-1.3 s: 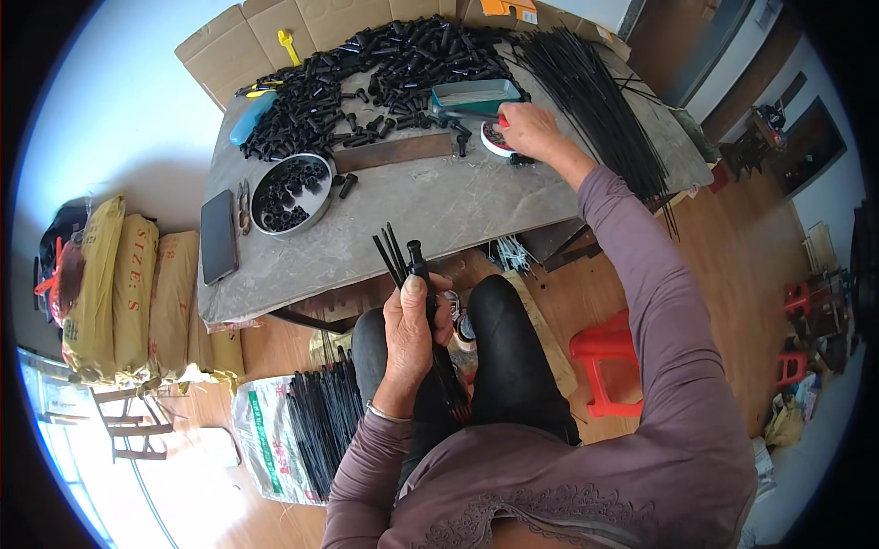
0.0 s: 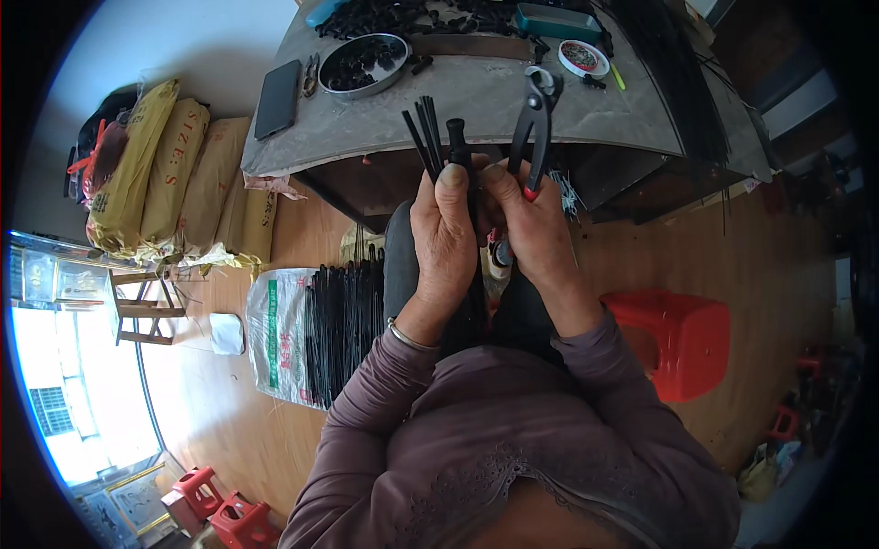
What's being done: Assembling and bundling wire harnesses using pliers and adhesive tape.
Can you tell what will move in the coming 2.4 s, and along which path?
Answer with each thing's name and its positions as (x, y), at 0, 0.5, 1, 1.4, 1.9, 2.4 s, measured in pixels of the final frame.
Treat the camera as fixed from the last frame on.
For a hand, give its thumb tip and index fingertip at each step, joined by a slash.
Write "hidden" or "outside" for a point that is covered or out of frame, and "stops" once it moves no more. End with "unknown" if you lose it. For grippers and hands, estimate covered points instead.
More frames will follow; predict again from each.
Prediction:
black pliers with red handles: (530, 144) (536, 142) (535, 142) (537, 142) (512, 186) (527, 199)
left hand: (442, 164)/(484, 164) (449, 162)/(490, 165) (448, 161)/(490, 165) (451, 160)/(493, 165) (448, 162)/(478, 174) (420, 153)/(473, 189)
right hand: (487, 165)/(482, 187) (490, 169)/(479, 177) (487, 171)/(481, 182) (491, 168)/(483, 182) (480, 195)/(489, 185) (520, 245)/(500, 212)

